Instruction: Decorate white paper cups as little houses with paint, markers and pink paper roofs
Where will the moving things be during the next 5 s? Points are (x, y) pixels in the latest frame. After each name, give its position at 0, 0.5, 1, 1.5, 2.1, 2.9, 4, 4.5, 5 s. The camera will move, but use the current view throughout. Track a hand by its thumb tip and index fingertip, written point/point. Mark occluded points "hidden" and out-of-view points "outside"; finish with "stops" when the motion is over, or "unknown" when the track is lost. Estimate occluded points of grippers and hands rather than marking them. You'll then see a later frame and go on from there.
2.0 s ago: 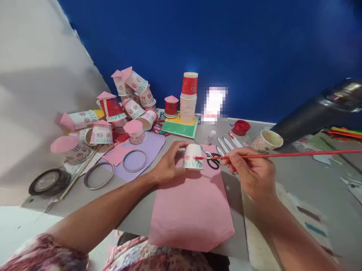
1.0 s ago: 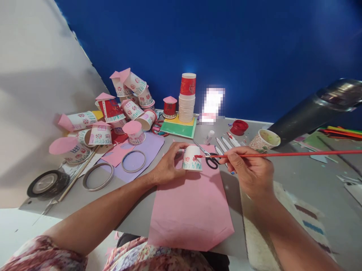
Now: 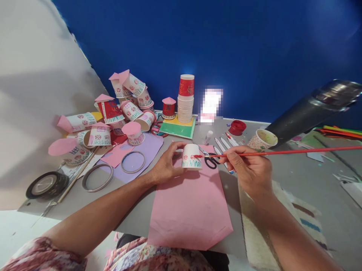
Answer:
long red paintbrush: (279, 153) (282, 152) (280, 151) (289, 168) (226, 177) (290, 167) (270, 169) stops
left hand: (188, 170)/(189, 147) (188, 170)/(189, 147) (188, 169)/(189, 146) (187, 167)/(190, 144) (190, 178)/(196, 144) (182, 164)/(189, 141) (182, 168)/(187, 143) stops
right hand: (229, 151)/(225, 156) (233, 149)/(229, 155) (228, 149)/(225, 154) (240, 149)/(231, 149) (201, 179)/(208, 145) (239, 152)/(231, 145) (223, 160)/(219, 161) stops

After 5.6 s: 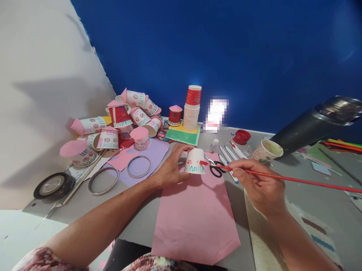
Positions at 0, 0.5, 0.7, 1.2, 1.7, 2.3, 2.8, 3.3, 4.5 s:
long red paintbrush: (284, 178) (281, 179) (281, 181) (287, 180) (287, 181) (287, 182) (289, 181) (292, 181) (288, 182)

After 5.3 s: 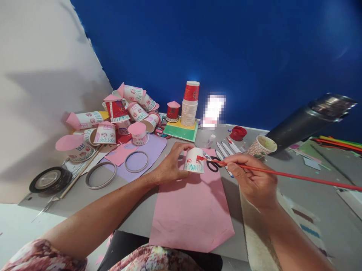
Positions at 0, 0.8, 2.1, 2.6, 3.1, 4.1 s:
white paper cup with drawn grass and flowers: (195, 160) (195, 160) (200, 160) (200, 166) (193, 159) (194, 163)
long red paintbrush: (281, 174) (282, 174) (243, 187) (231, 183) (272, 175) (269, 175)
left hand: (190, 173)/(194, 150) (191, 174)/(194, 150) (193, 176)/(199, 148) (195, 179)/(204, 149) (194, 174)/(195, 148) (199, 181)/(200, 152)
right hand: (228, 162)/(224, 165) (230, 162)/(225, 167) (210, 176)/(216, 146) (206, 180)/(209, 149) (240, 163)/(230, 162) (226, 167)/(221, 171)

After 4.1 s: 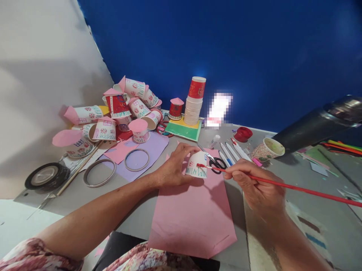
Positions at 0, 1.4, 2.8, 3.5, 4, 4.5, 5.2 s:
long red paintbrush: (282, 184) (275, 181) (285, 178) (288, 179) (292, 177) (287, 179) (290, 181)
right hand: (233, 171)/(227, 176) (234, 170)/(228, 174) (239, 166)/(232, 173) (239, 165)/(232, 172) (242, 163)/(234, 170) (236, 167)/(229, 172) (237, 168)/(230, 174)

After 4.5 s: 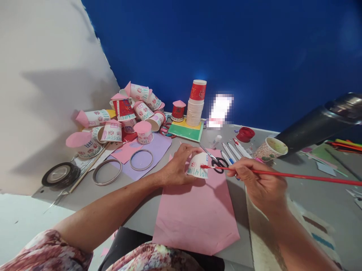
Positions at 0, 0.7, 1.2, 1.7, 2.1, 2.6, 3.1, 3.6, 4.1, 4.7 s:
long red paintbrush: (286, 175) (288, 177) (289, 176) (294, 176) (295, 176) (296, 175) (292, 176) (293, 180) stops
right hand: (236, 165)/(230, 170) (237, 165)/(230, 171) (238, 164)/(231, 171) (239, 163)/(232, 170) (240, 163)/(233, 170) (241, 163)/(234, 170) (238, 164)/(232, 171) (240, 167)/(237, 171) (237, 169)/(234, 172) (234, 170)/(231, 173)

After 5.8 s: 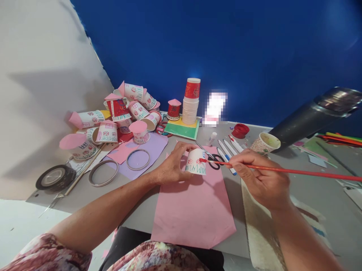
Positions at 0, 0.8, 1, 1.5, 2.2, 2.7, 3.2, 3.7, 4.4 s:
white paper cup with drawn grass and flowers: (196, 161) (197, 161) (197, 161) (197, 158) (196, 156) (197, 157) (192, 155) (194, 154) (195, 157)
long red paintbrush: (286, 170) (290, 170) (286, 169) (302, 171) (292, 163) (287, 161) (294, 160) (284, 160) (277, 168)
left hand: (194, 176)/(198, 150) (193, 175)/(197, 150) (192, 175)/(198, 151) (192, 172)/(196, 146) (193, 166)/(194, 145) (195, 173)/(197, 145) (186, 164)/(195, 144) (190, 164)/(195, 143) (192, 168)/(199, 147)
right hand: (234, 162)/(231, 167) (239, 161)/(236, 165) (236, 162)/(232, 167) (253, 154)/(243, 157) (244, 151)/(237, 151) (244, 153)/(237, 153) (247, 148)/(240, 149) (235, 152)/(233, 156) (228, 160)/(226, 161)

